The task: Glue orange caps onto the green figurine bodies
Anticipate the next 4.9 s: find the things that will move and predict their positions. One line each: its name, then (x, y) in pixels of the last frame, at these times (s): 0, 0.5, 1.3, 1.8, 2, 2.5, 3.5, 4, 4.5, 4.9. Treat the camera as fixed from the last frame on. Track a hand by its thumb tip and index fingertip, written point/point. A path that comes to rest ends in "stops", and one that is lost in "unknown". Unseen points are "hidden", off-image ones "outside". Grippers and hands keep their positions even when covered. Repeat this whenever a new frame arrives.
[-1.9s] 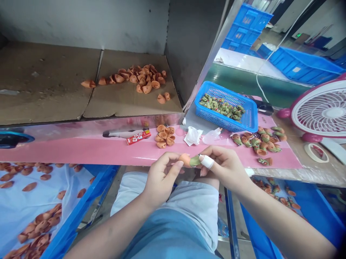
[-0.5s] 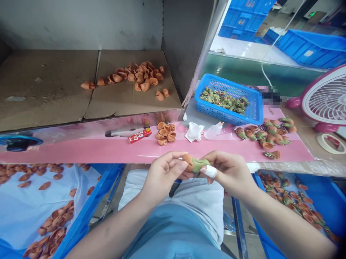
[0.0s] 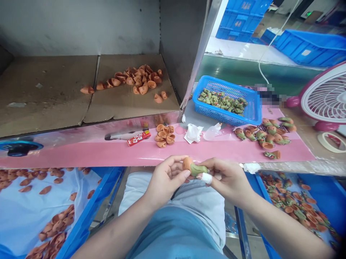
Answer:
green figurine with orange cap: (194, 167) (224, 147) (230, 135) (228, 130) stops
orange cap: (161, 144) (161, 144) (161, 144) (161, 144) (161, 143) (167, 150) (183, 169) stops
clear plastic glue bottle: (212, 132) (212, 132) (212, 132) (212, 132) (212, 132) (211, 131) (245, 184) (235, 189) (231, 187) (228, 184)
left hand: (193, 171)/(190, 160) (193, 167)/(188, 153) (179, 167)/(180, 162) (158, 146)/(157, 139) (159, 142)/(159, 138) (163, 149)/(161, 151) (184, 163)/(182, 163) stops
right hand: (200, 175)/(199, 170) (228, 148)/(228, 148) (230, 127)/(228, 130) (228, 126)/(231, 131) (232, 127)/(234, 132) (206, 137)/(214, 127) (243, 188)/(243, 168) (228, 196)/(235, 172) unknown

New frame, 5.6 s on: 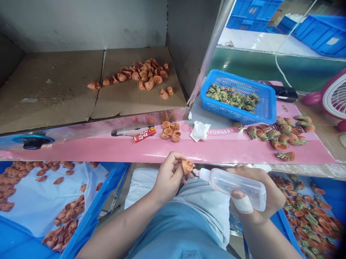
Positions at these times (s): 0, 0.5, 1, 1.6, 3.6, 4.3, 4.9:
clear plastic glue bottle: (235, 186) (235, 186) (234, 184) (232, 183) hidden (230, 182) (227, 179)

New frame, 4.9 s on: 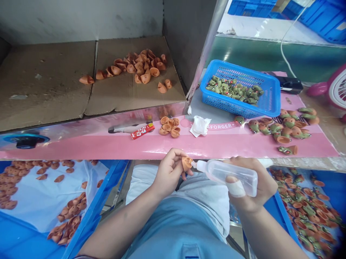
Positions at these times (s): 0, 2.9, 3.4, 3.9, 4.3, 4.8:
orange cap: (187, 163) hidden hidden (175, 149) (194, 160) (195, 164)
clear plastic glue bottle: (229, 176) (223, 122) (224, 125) stops
green figurine body: hidden hidden hidden (251, 99) (209, 160) (204, 164)
right hand: (224, 177)/(229, 167) (226, 130)/(227, 117) (231, 87)/(232, 84) (260, 97)/(251, 93) (219, 166)/(212, 160) (216, 171)/(206, 165)

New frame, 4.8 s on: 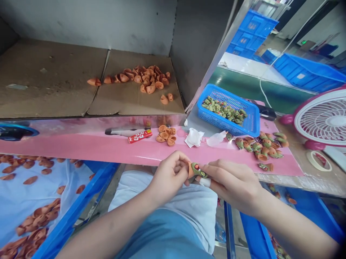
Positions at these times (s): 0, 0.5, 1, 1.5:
orange cap: (190, 170) (192, 177) (193, 177) (192, 183)
green figurine body: (198, 170) (200, 176) (202, 177) (204, 180)
left hand: (190, 168)/(190, 166) (194, 175)/(192, 172) (194, 175)/(193, 174) (191, 170)/(196, 188)
right hand: (208, 177)/(201, 171) (210, 179)/(201, 176) (208, 184)/(204, 177) (204, 189)/(205, 177)

